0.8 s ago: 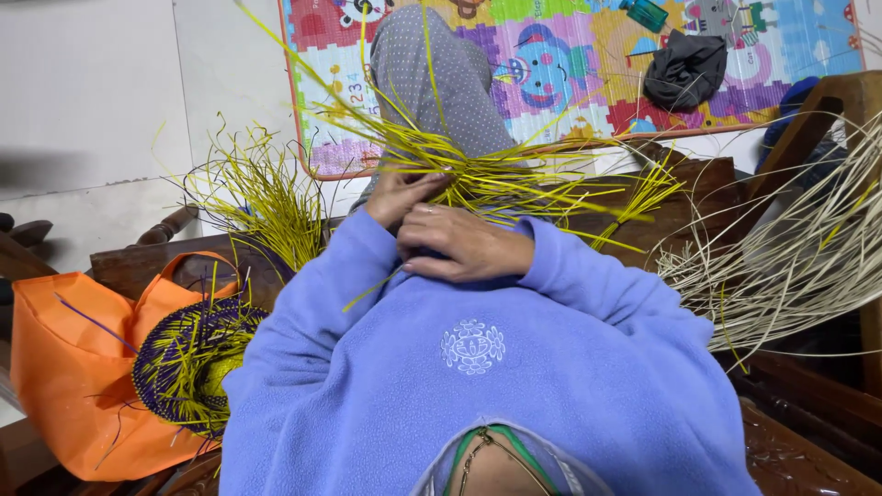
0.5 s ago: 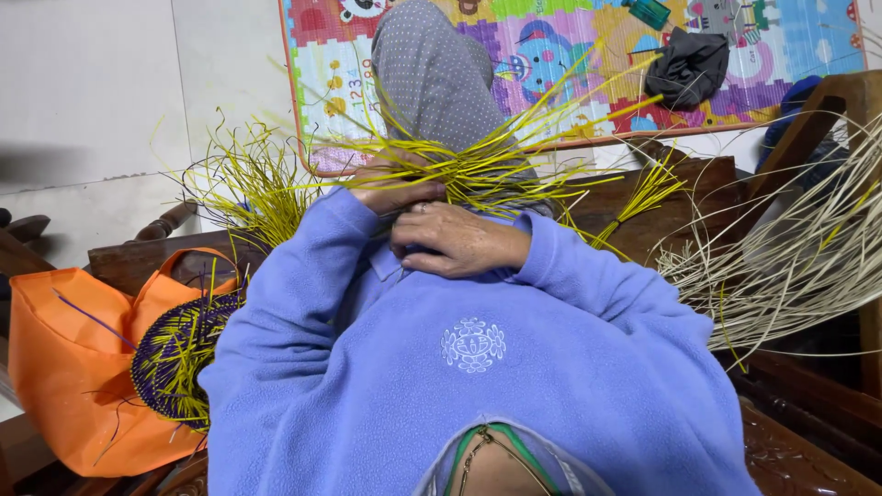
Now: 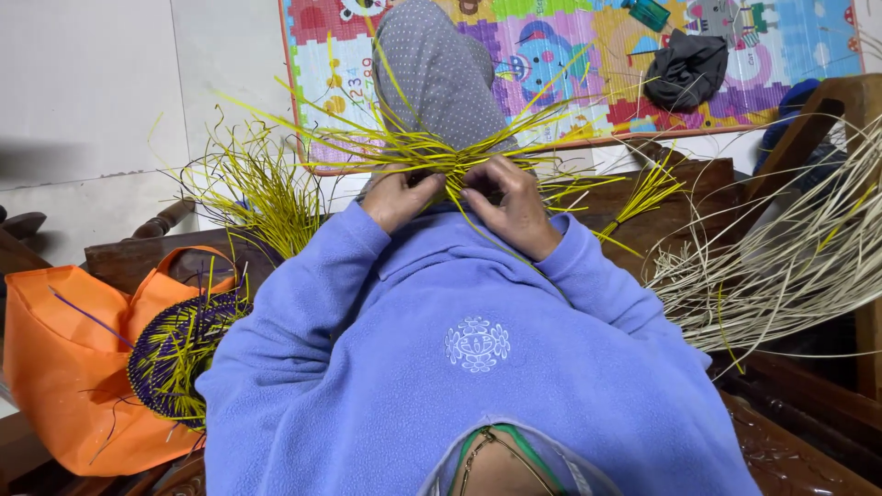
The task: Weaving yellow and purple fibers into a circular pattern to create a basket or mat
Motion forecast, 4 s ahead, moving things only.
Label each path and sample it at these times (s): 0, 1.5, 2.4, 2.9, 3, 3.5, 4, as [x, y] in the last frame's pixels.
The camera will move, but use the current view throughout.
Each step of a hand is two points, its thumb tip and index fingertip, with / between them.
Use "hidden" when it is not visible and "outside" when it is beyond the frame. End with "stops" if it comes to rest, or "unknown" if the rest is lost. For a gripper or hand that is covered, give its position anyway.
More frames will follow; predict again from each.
yellow fiber weaving piece: [455, 163] [436, 163] [446, 166] stops
left hand: [456, 174]/[444, 167] [436, 197]/[436, 198] [443, 178]/[437, 172] [439, 189]/[434, 183] [436, 187]/[432, 181] [439, 185]/[435, 175] [443, 188]/[441, 181]
right hand: [464, 196]/[466, 185] [435, 187]/[429, 173] [458, 206]/[454, 209] [468, 227]/[464, 227] [467, 211]/[460, 206] [451, 198]/[455, 193] [455, 182]/[449, 181]

